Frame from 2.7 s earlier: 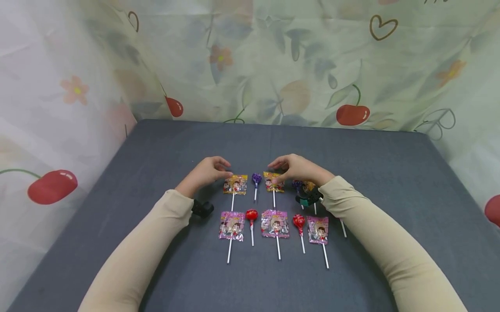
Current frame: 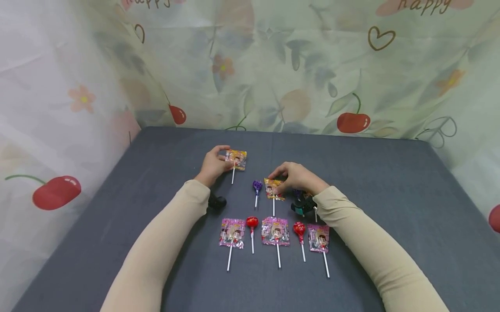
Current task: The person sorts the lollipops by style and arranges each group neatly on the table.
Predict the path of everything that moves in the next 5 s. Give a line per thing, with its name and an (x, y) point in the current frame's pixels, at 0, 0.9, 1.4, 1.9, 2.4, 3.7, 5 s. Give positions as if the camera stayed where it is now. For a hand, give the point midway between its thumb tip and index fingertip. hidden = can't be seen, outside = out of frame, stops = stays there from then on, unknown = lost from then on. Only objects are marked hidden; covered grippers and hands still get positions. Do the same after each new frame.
flat lollipop in orange wrapper: (274, 189) (274, 189) (274, 189) (274, 189) (274, 188) (275, 179) (261, 157)
right hand: (271, 184) (270, 184) (270, 185) (270, 185) (272, 185) (270, 174) (263, 152)

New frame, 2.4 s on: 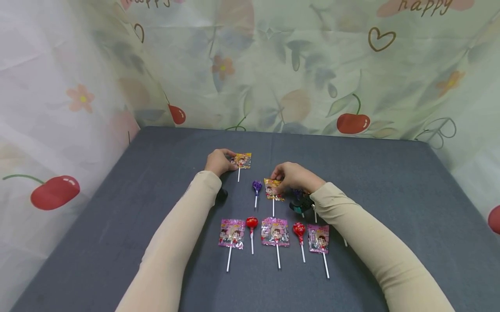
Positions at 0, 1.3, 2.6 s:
flat lollipop in orange wrapper: (273, 189) (275, 180) (261, 158)
right hand: (272, 185) (269, 174) (263, 153)

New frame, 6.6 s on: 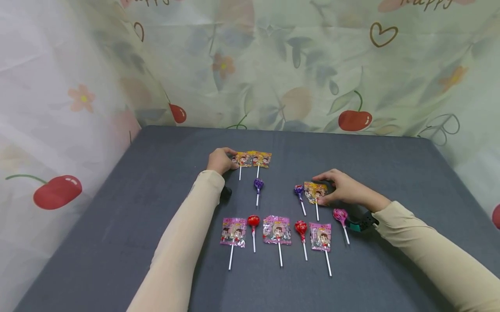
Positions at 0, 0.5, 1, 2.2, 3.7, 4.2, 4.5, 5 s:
flat lollipop in orange wrapper: (316, 192) (316, 192) (319, 187) (306, 155) (278, 159) stops
right hand: (312, 190) (311, 190) (314, 185) (303, 149) (280, 155) stops

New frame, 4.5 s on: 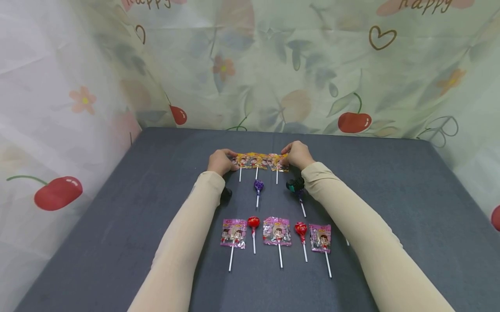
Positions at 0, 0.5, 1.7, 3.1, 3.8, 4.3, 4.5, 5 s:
right hand: (280, 158) (281, 159) (281, 158) (306, 172) (314, 234) stops

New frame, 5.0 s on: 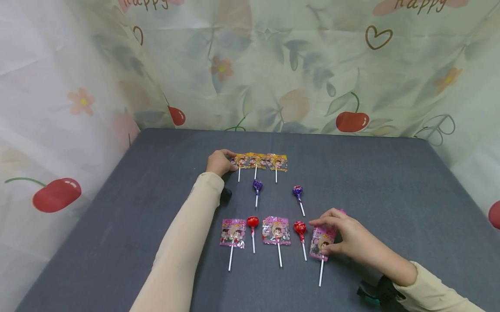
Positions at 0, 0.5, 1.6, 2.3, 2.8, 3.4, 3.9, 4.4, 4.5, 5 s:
flat lollipop in pink wrapper: (323, 243) (322, 245) (316, 224) (308, 170) (295, 145) (295, 157) (294, 162) stops
right hand: (313, 234) (311, 235) (308, 217) (304, 169) (294, 142) (294, 152) (294, 155) stops

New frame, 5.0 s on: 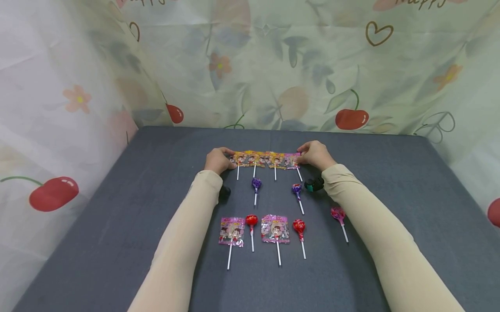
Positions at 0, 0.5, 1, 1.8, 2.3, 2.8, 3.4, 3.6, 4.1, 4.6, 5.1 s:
right hand: (294, 156) (295, 156) (294, 156) (289, 151) (275, 172) (269, 210) (270, 221) stops

